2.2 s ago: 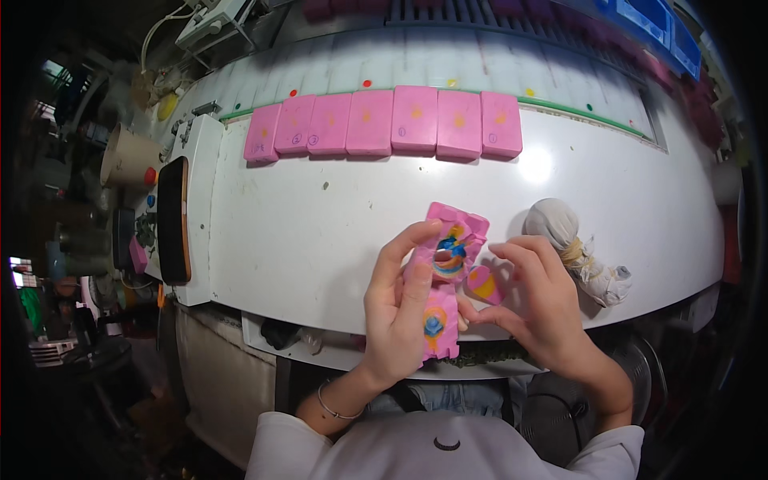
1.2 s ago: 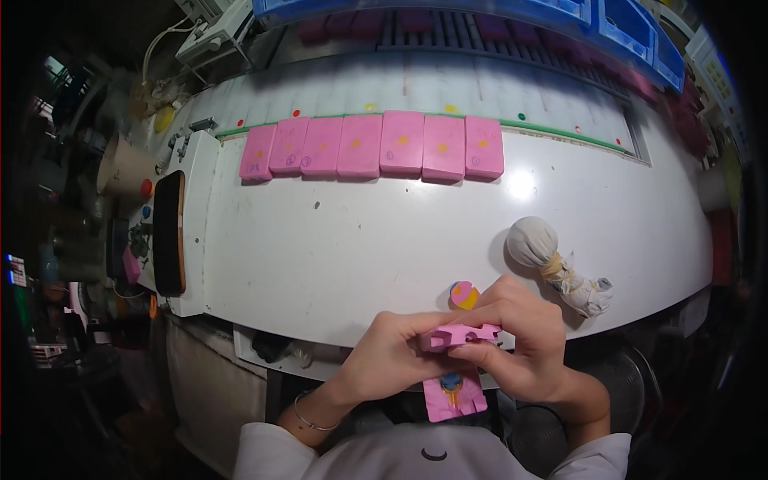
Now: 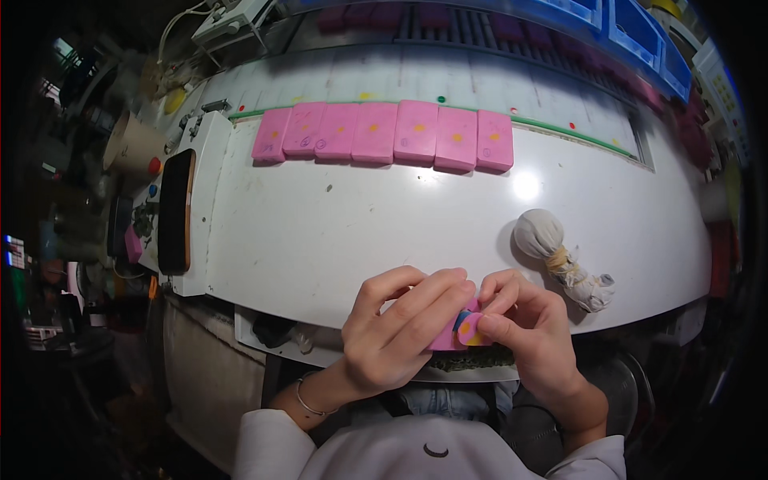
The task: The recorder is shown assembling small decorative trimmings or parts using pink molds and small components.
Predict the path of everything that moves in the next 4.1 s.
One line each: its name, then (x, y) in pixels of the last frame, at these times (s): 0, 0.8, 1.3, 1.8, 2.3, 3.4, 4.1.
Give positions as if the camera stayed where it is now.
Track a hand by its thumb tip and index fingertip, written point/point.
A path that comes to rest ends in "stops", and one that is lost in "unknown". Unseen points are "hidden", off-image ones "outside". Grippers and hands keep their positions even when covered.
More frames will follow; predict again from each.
pink rubber mold with round hole: (454, 329) (473, 337) (480, 345) (490, 324) (487, 323) (486, 337) (497, 335)
round pink and yellow mold plug: (470, 328) (480, 339) (492, 348) (500, 332) (501, 329) (491, 349) hidden
left hand: (438, 316)/(463, 284) (468, 325)/(490, 290) (486, 329)/(500, 304) (488, 321)/(502, 311) (485, 326)/(490, 332) (483, 341)/(499, 328) (484, 323)/(500, 294)
right hand: (480, 324)/(485, 318) (476, 338)/(469, 311) (487, 347)/(479, 325) (493, 354)/(492, 316) (518, 329)/(499, 299) (502, 350)/(496, 331) (511, 335)/(520, 302)

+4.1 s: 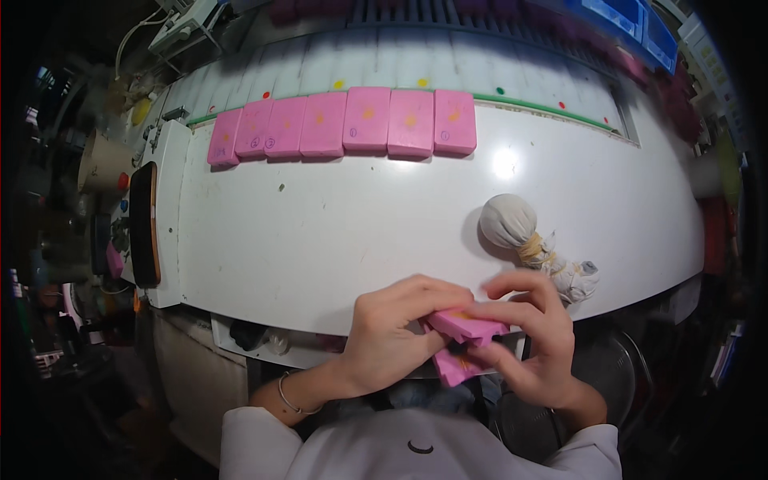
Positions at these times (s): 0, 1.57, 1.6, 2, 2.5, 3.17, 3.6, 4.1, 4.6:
pink rubber mold with round hole: (463, 336) (482, 298) (480, 300) (474, 287) (306, 125) (192, 65) hidden hidden hidden
pink rubber mold with yellow cavity and green wax: (454, 122) (454, 122) (454, 122) (454, 122) (454, 122) (451, 125) (476, 217) (465, 253) (419, 211)
left hand: (451, 322)/(464, 292) (469, 323)/(464, 278) (469, 324)/(464, 279) (462, 309)/(461, 271) (286, 124)/(324, 132) (220, 74)/(205, 68) (506, 233)/(498, 227) (478, 253)/(486, 237) (440, 226)/(407, 181)
right hand: (479, 336)/(485, 302) (489, 318)/(518, 274) (490, 315)/(517, 272) (479, 300)/(489, 267) (468, 192)/(460, 123) (457, 157)/(459, 84) (470, 267)/(480, 136) (465, 304)/(484, 230) (606, 152)/(612, 134)

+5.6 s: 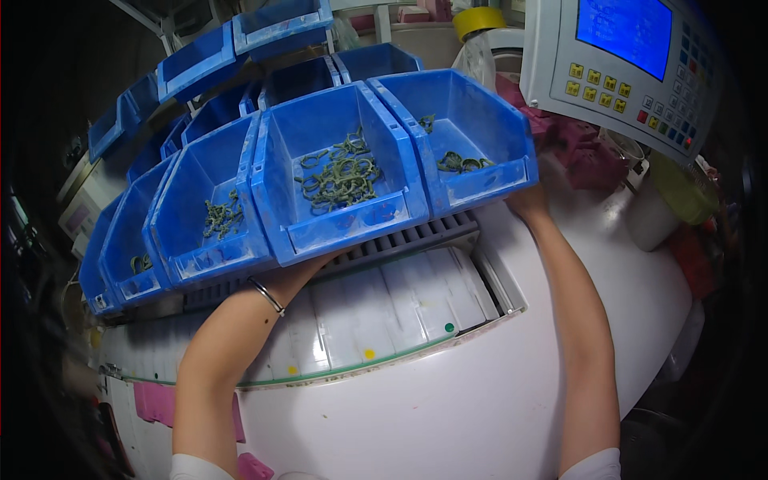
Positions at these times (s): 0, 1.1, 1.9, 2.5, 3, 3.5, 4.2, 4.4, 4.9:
pink rubber mold with yellow cavity and green wax: (253, 467) (253, 467) (284, 477) outside outside outside outside stops
batch of pink rubber molds: hidden (481, 374) (418, 403) stops
left hand: (379, 246)/(372, 203) (416, 432)/(395, 372) outside/(262, 467) outside outside (214, 479)/outside outside outside outside
right hand: (502, 176)/(506, 161) (536, 347)/(558, 307) outside outside outside outside outside outside outside

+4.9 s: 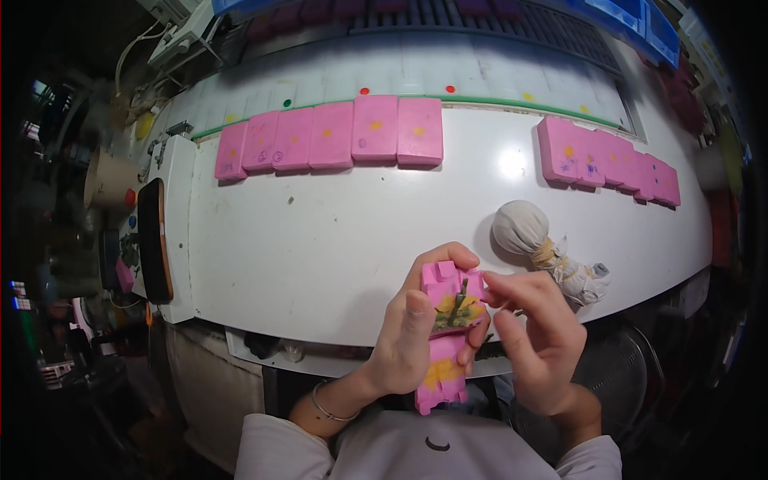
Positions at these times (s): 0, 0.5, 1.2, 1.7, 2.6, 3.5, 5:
left hand: (410, 290)/(470, 259) (432, 291)/(474, 264) (458, 297)/(469, 259) (484, 313)/(476, 256) (470, 314)/(461, 254) (466, 324)/(462, 266) (406, 292)/(455, 270)
right hand: (502, 310)/(495, 278) (485, 325)/(497, 306) (480, 323)/(482, 305) (489, 316)/(501, 309) (486, 321)/(491, 318) (488, 335)/(495, 330) (491, 317)/(487, 302)

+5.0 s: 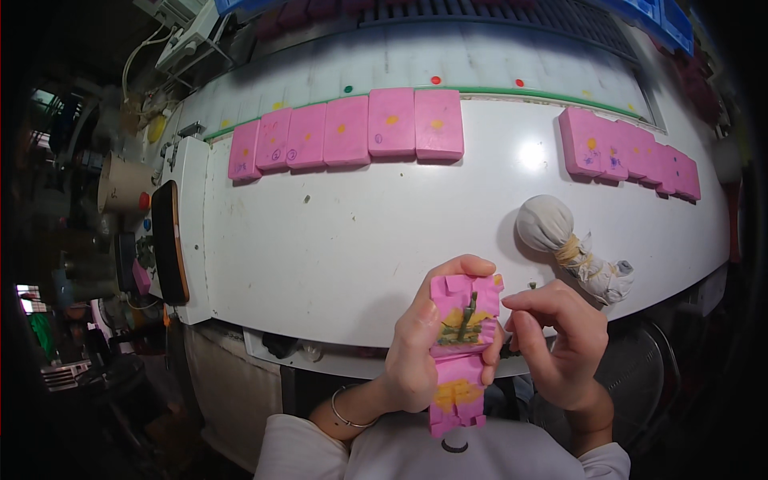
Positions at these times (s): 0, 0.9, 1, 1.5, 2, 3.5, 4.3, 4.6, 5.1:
pink rubber mold with yellow cavity and green wax: (461, 350) (462, 358) (463, 358) (464, 351) (472, 341) (470, 346) (484, 338) (486, 337) (493, 341)
left hand: (429, 294)/(479, 269) (427, 314)/(479, 271) (429, 313)/(481, 270) (431, 309)/(480, 265) (438, 294)/(481, 261) (431, 298)/(489, 303) (457, 299)/(500, 312) (465, 301)/(505, 307) (472, 309)/(504, 314)
right hand: (515, 317)/(511, 302) (492, 360)/(490, 335) (493, 359)/(488, 334) (495, 346)/(500, 306) (507, 325)/(504, 291) (522, 342)/(509, 320) (512, 328)/(511, 291) (519, 316)/(514, 285) (530, 307)/(521, 287)

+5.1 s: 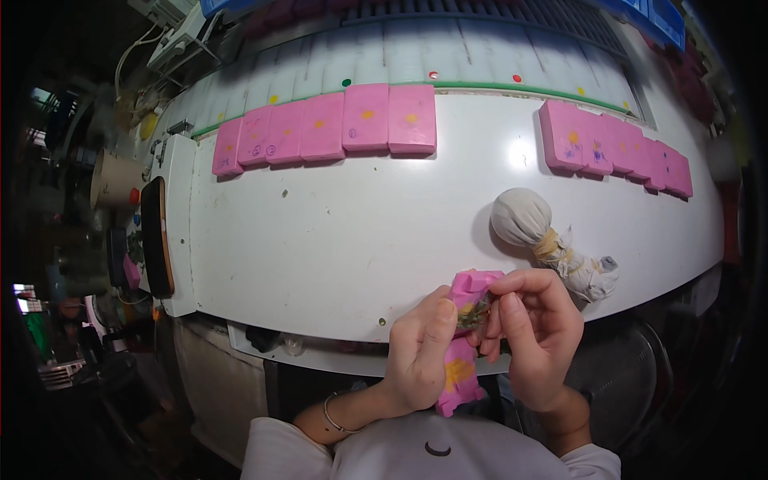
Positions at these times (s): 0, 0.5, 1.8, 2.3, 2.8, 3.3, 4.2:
left hand: (444, 303)/(479, 309) (440, 300)/(482, 301) (448, 303)/(485, 299) (442, 300)/(480, 296) (435, 303)/(472, 292) (439, 307)/(464, 305) (436, 305)/(450, 326)
right hand: (505, 301)/(495, 281) (499, 310)/(495, 285) (497, 320)/(498, 276) (500, 339)/(504, 298) (489, 342)/(493, 302) (485, 344)/(491, 308) (463, 329)/(468, 313)

